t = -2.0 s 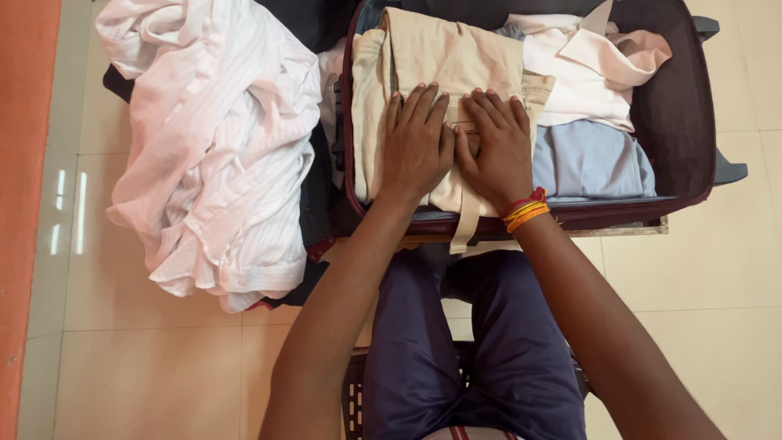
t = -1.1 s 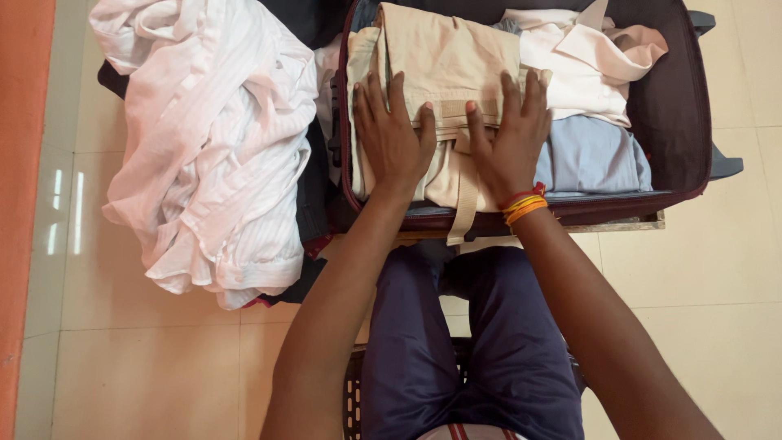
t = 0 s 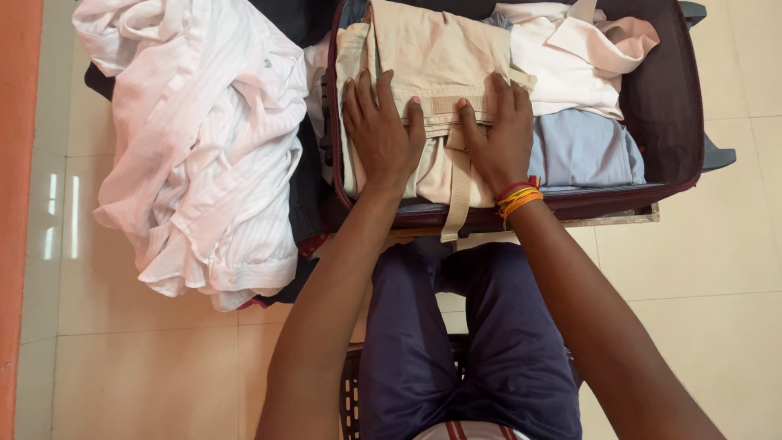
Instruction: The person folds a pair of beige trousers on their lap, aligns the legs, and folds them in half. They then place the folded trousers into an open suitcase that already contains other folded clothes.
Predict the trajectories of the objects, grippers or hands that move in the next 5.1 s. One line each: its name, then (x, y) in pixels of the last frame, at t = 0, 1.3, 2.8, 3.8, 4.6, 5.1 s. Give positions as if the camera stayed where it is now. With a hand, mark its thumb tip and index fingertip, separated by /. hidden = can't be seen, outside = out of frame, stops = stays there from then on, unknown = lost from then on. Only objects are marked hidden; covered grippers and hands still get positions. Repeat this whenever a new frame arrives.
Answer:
left hand: (413, 101)/(387, 71) (410, 105)/(384, 66) (426, 113)/(430, 75) (436, 122)/(438, 117) stops
right hand: (462, 105)/(494, 77) (462, 107)/(497, 74) (464, 110)/(494, 64) (446, 126)/(445, 105) (453, 126)/(452, 105) (454, 125)/(452, 106)

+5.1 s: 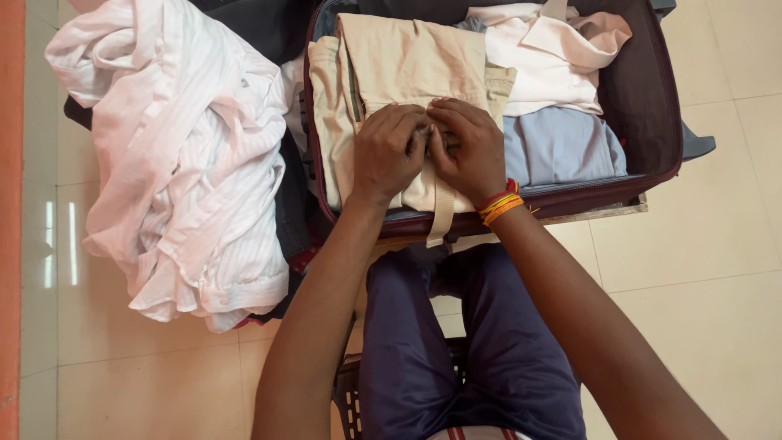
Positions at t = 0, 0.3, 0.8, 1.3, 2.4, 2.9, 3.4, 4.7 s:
left hand: (418, 128)/(421, 121) (419, 128)/(422, 123) (420, 128)/(422, 121) (420, 128)/(422, 123) (417, 126)/(417, 102) (411, 118)/(401, 70) (411, 121)/(402, 87) (411, 119)/(402, 86)
right hand: (433, 130)/(431, 112) (433, 131)/(431, 112) (433, 130)/(431, 112) (434, 130)/(431, 112) (433, 131)/(430, 112) (431, 135)/(432, 94) (427, 135)/(429, 99) (425, 132)/(435, 90)

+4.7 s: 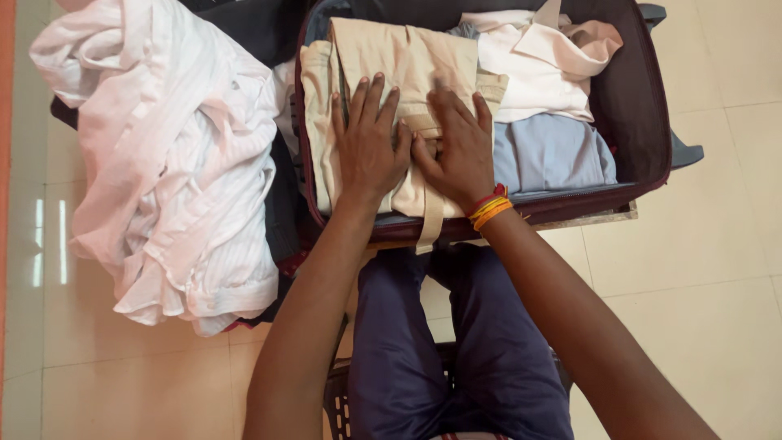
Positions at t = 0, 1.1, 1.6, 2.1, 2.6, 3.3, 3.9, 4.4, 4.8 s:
left hand: (404, 125)/(395, 91) (405, 127)/(405, 104) (404, 128)/(406, 104) (404, 127)/(404, 103) (403, 127)/(405, 104) (404, 128)/(404, 103) (407, 129)/(410, 106) (407, 130)/(414, 106) (406, 132)/(412, 114)
right hand: (417, 137)/(427, 97) (418, 139)/(437, 80) (416, 137)/(454, 70) (415, 130)/(451, 68) (418, 139)/(425, 104) (415, 141)/(422, 104) (418, 137)/(442, 80) (420, 138)/(425, 103) (420, 139)/(425, 104)

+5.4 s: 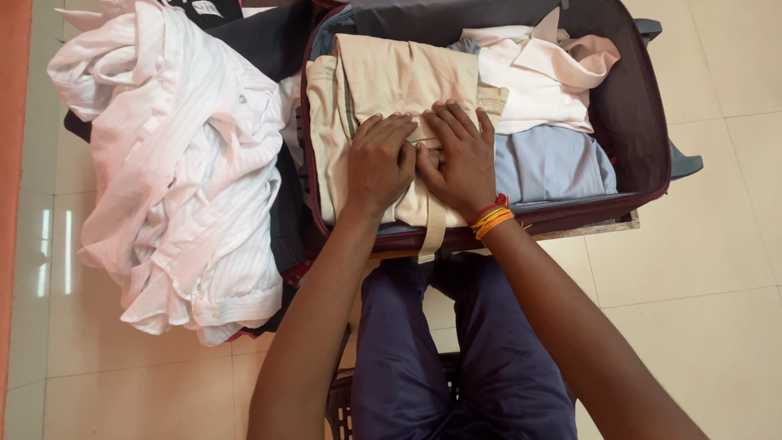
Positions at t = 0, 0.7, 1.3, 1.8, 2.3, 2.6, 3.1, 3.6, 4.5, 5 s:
beige trousers: (401, 130) (401, 130) (401, 130) (401, 131) (405, 120) (405, 129) (407, 167) (407, 142) (430, 164) (423, 184)
left hand: (408, 140)/(413, 124) (408, 140)/(412, 124) (402, 134)/(395, 113) (378, 153)/(352, 119) (398, 186)/(370, 142) (407, 192)/(363, 130) (407, 187)/(366, 145) (394, 186)/(357, 134) (402, 163)/(400, 151) unknown
right hand: (421, 148)/(427, 114) (421, 148)/(426, 115) (422, 147)/(427, 116) (453, 156)/(492, 136) (438, 150)/(484, 123) (453, 144)/(487, 121) (444, 145)/(463, 145) (500, 136)/(493, 127) (493, 153)/(485, 135) unknown

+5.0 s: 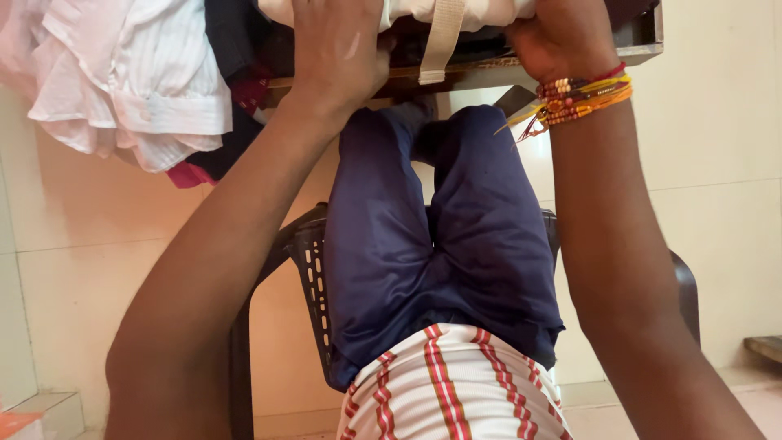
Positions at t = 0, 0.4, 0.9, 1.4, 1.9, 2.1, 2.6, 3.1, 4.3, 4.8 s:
beige trousers: outside (407, 15) outside (448, 230) (452, 231) (454, 229) (454, 238) (443, 239) (446, 233) (450, 233)

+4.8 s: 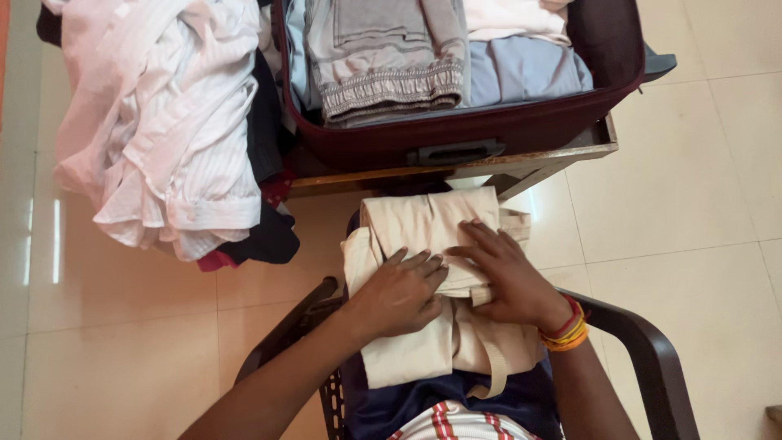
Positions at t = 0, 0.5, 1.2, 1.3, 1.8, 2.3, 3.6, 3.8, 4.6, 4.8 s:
beige trousers: (441, 286) (436, 283) (439, 267) (437, 236) (431, 222) stops
left hand: (436, 303)/(440, 271) (426, 281)/(434, 258) (410, 219)/(408, 169) (399, 133)/(355, 94) (388, 247)/(368, 217) (388, 256)/(368, 226) (389, 245)/(376, 223) stops
right hand: (463, 312)/(448, 250) (475, 296)/(465, 242) (548, 186)/(532, 167) (603, 102)/(562, 68) (502, 224)/(525, 196) (473, 263)/(528, 208) (467, 254)/(496, 212) (468, 255)/(496, 217) (472, 255)/(493, 223) (473, 254)/(494, 224)

